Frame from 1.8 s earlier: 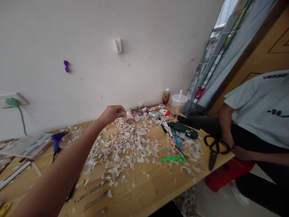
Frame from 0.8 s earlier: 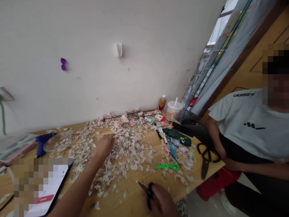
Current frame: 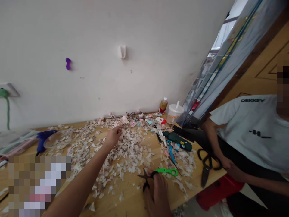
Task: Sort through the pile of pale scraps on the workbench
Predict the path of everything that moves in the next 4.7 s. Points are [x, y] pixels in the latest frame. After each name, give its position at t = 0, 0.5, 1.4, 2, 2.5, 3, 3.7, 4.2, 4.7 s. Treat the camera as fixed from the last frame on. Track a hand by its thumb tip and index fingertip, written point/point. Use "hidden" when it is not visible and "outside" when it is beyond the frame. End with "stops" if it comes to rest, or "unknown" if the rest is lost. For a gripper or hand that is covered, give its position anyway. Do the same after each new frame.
left hand: [122, 132]/[124, 129] [115, 137]/[114, 135] [120, 134]/[121, 134] [121, 149]/[123, 147] [111, 152]/[111, 149] [117, 141]/[117, 136] [111, 140]/[111, 136] [108, 147]/[109, 147] [110, 150]/[110, 149]

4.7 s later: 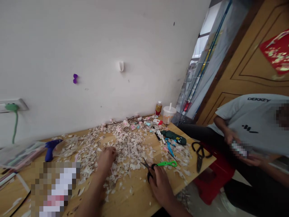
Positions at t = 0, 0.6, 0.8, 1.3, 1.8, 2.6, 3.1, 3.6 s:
small black-handled scissors: [149, 169] [148, 170] [148, 172] [149, 170] [149, 172] [136, 158] [136, 162] [136, 158]
left hand: [116, 151]/[115, 151] [113, 152]/[114, 146] [112, 152]/[115, 149] [120, 139]/[120, 140] [117, 147]/[118, 146] [121, 150]/[120, 151] [125, 157]/[126, 156] [123, 151]/[125, 151]
right hand: [151, 175]/[151, 168] [151, 177]/[151, 169] [151, 178]/[150, 170] [151, 178]/[151, 170] [150, 178]/[151, 168] [138, 161]/[138, 157] [137, 163]/[136, 161] [139, 161]/[138, 159]

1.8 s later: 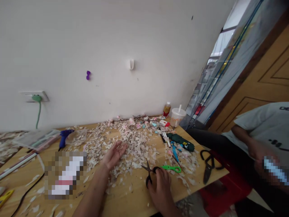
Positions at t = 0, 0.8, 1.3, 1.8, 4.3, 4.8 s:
small black-handled scissors: [150, 172] [139, 156] [138, 160] [139, 156] hidden [149, 134]
pile of pale scraps: [132, 146] [132, 146] [132, 146] [132, 146] [127, 150] [127, 149]
left hand: [121, 143]/[122, 142] [125, 147]/[123, 147] [128, 153]/[129, 153] [127, 148]/[128, 148] [96, 143]/[108, 132] [94, 138]/[107, 127]
right hand: [151, 178]/[153, 169] [140, 160]/[141, 156] [139, 161]/[139, 160] [141, 159]/[140, 158] unknown

